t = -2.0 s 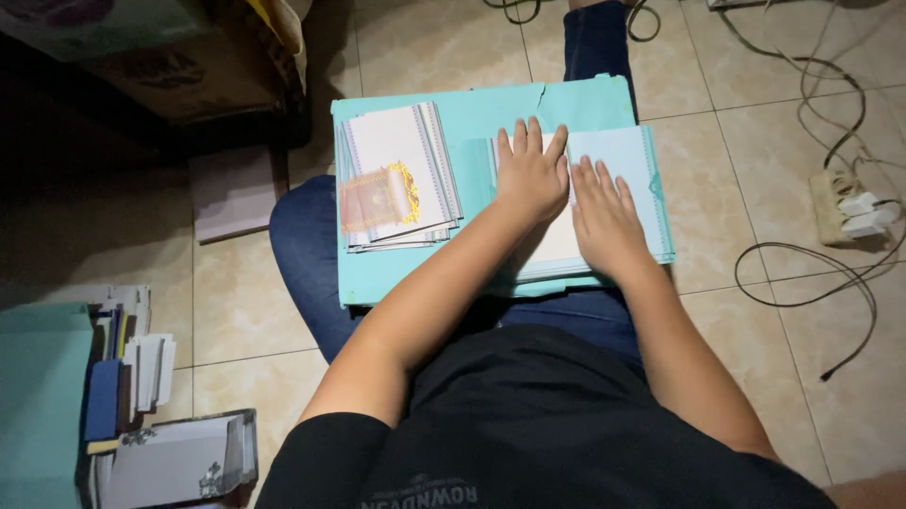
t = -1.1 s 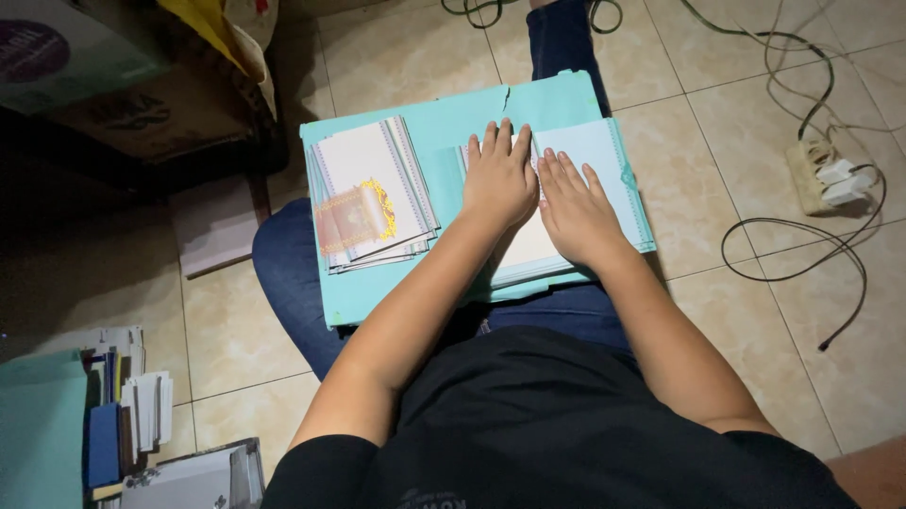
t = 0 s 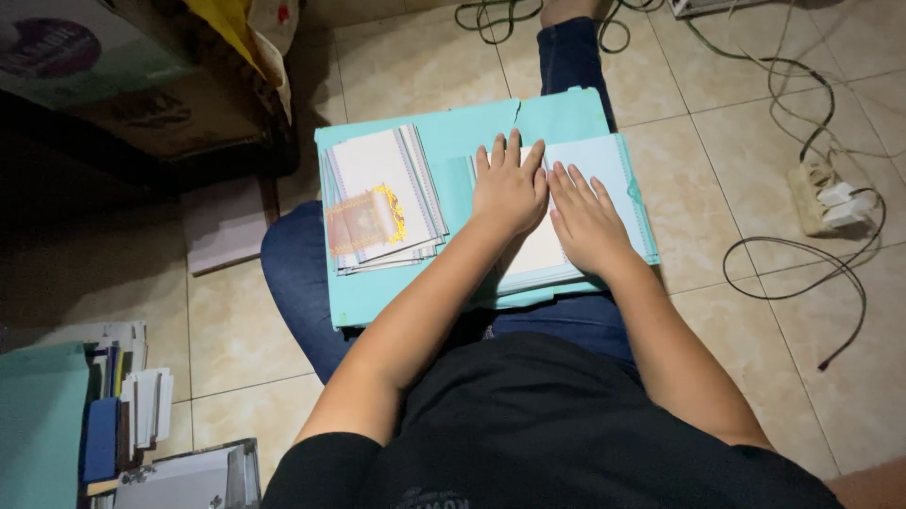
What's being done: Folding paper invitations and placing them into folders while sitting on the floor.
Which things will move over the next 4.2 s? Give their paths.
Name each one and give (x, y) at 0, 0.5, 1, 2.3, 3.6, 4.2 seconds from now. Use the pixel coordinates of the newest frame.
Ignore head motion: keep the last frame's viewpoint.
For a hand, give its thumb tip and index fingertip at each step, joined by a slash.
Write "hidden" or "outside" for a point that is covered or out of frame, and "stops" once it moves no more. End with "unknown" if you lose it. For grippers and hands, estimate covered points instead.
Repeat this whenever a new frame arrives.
white and teal paper invitation: (524, 216) (524, 213) (525, 217) (529, 201) (504, 228) (510, 228)
left hand: (541, 171)/(539, 144) (541, 170)/(531, 142) (541, 169)/(533, 142) (484, 196)/(457, 167) (523, 214)/(522, 178) (520, 207)/(512, 180)
right hand: (554, 210)/(552, 176) (561, 197)/(550, 166) (572, 237)/(561, 202) (575, 225)/(574, 192) (560, 239)/(527, 211) (570, 250)/(537, 219)

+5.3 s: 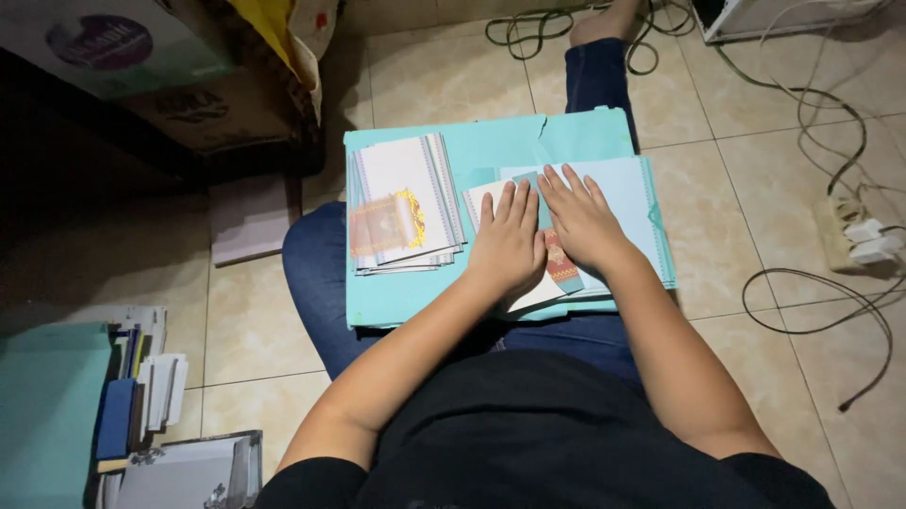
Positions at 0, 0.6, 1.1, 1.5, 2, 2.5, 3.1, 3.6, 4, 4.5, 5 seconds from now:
left hand: (541, 232)/(533, 191) (541, 222)/(535, 184) (540, 223)/(539, 183) (542, 231)/(540, 190) (538, 218)/(533, 179) (546, 228)/(548, 191) (533, 229)/(528, 212) (531, 232)/(531, 217) (550, 240)/(561, 223) (552, 238)/(553, 231) (543, 239)/(541, 197)
right hand: (554, 209)/(539, 179) (574, 261)/(557, 225) (561, 219)/(545, 187) (569, 250)/(552, 215) (584, 277)/(556, 240) (571, 256)/(559, 217) (540, 278)/(564, 240) (583, 253)/(583, 243) (587, 256)/(581, 220) (579, 256)/(566, 233) (565, 268)/(559, 229)

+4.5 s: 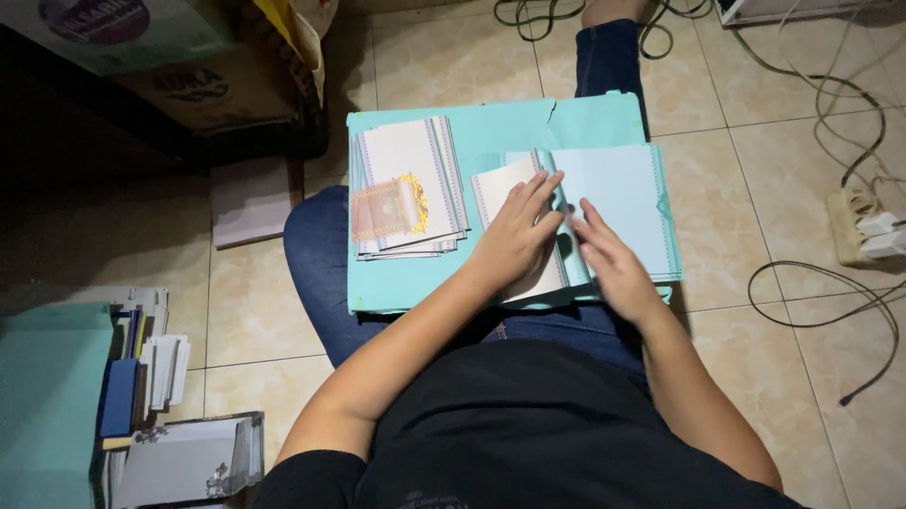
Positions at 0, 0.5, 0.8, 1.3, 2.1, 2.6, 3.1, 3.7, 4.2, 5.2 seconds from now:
left hand: (557, 225)/(558, 219) (547, 227)/(547, 184) (550, 216)/(541, 174) (545, 200)/(543, 161) (543, 201)/(533, 161) (541, 201)/(540, 162) (541, 201)/(544, 163) (540, 200)/(544, 162) (540, 200)/(544, 162) (543, 216)/(539, 176)
right hand: (583, 245)/(571, 220) (569, 257)/(564, 217) (573, 264)/(557, 230) (567, 247)/(554, 213) (563, 233)/(552, 200) (559, 217)/(551, 184) (565, 237)/(558, 202) (567, 253)/(553, 217) (557, 237)/(549, 203) (568, 257)/(557, 221)

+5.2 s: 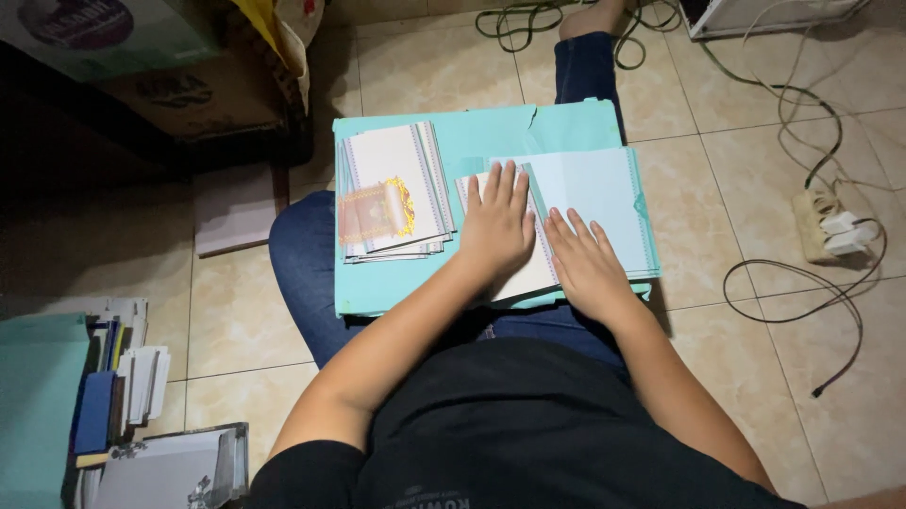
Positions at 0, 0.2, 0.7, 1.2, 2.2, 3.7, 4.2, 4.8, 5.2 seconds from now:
white and teal paper invitation: (508, 233) (508, 229) (517, 228) (505, 203) (389, 195) stops
white and teal paper invitation: (578, 201) (578, 201) (578, 201) (578, 201) (578, 201) (601, 206) (584, 199) (561, 211) (561, 218)
left hand: (532, 215)/(526, 176) (552, 272)/(539, 214) (557, 290)/(548, 220) (493, 229)/(494, 209) (392, 218)/(352, 177) (556, 237)/(583, 204) (549, 209)/(556, 188) (563, 221)/(574, 185) (566, 206)/(577, 171)
right hand: (557, 255)/(545, 219) (550, 228)/(537, 192) (560, 235)/(549, 201) (580, 242)/(572, 217) (534, 237)/(525, 226) (617, 240)/(671, 204) (575, 268)/(572, 219) (588, 254)/(576, 217) (583, 229)/(577, 195)

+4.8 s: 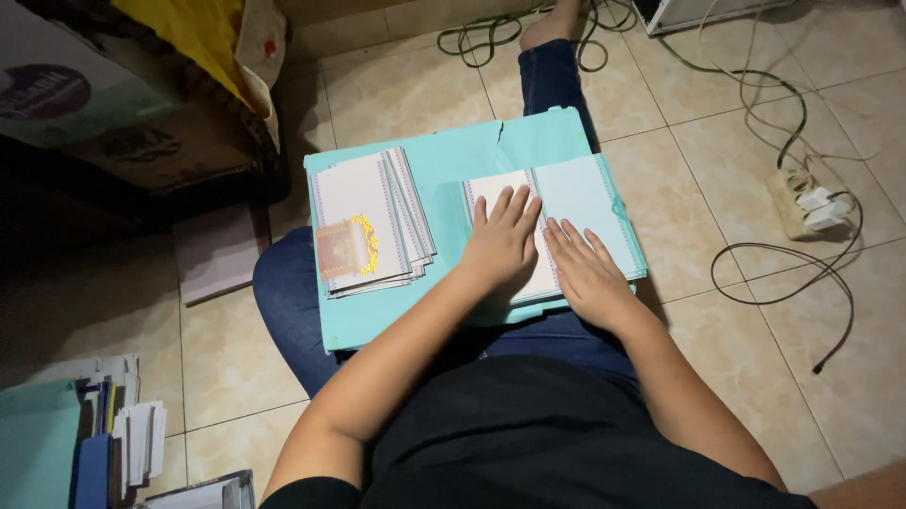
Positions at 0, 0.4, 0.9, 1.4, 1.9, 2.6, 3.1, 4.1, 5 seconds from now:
left hand: (531, 236)/(538, 199) (531, 222)/(538, 187) (532, 215)/(527, 177) (527, 211)/(517, 174) (528, 215)/(520, 176) (531, 218)/(523, 177) (526, 215)/(523, 177) stops
right hand: (558, 266)/(543, 232) (551, 242)/(542, 209) (553, 238)/(535, 210) (556, 242)/(538, 212) (543, 214)/(528, 185) (543, 227)/(532, 197) (542, 230)/(534, 197) (547, 250)/(540, 214) (549, 267)/(538, 231)

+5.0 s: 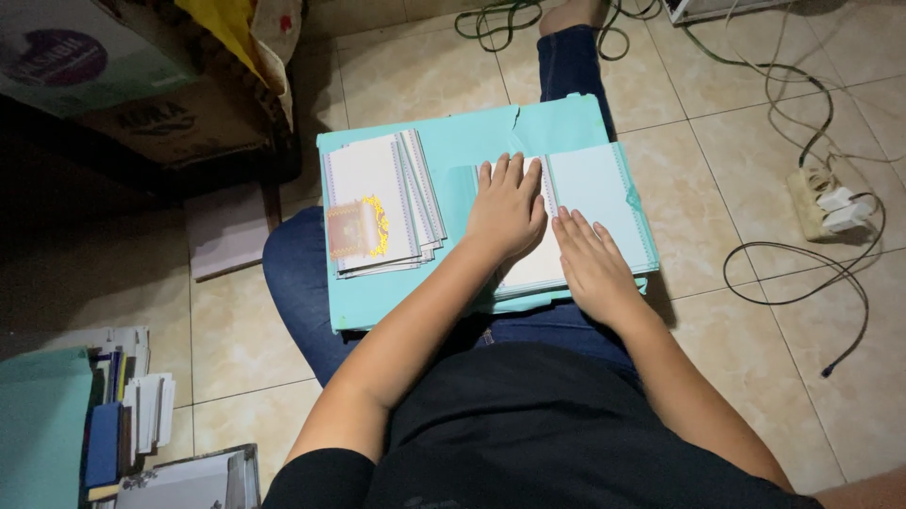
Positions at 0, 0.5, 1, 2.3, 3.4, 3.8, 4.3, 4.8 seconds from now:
white and teal paper invitation: (518, 226) (529, 228) (614, 223) (512, 241) stops
left hand: (539, 196)/(538, 160) (518, 187)/(518, 138) (552, 195)/(559, 199) (530, 224)/(530, 186) (526, 227)/(513, 185) stops
right hand: (564, 255)/(554, 217) (557, 255)/(570, 230) (645, 212)/(672, 207) (571, 256)/(536, 223) (563, 241)/(530, 213) (552, 224)/(520, 192) (557, 233)/(520, 203) (550, 232)/(520, 196)

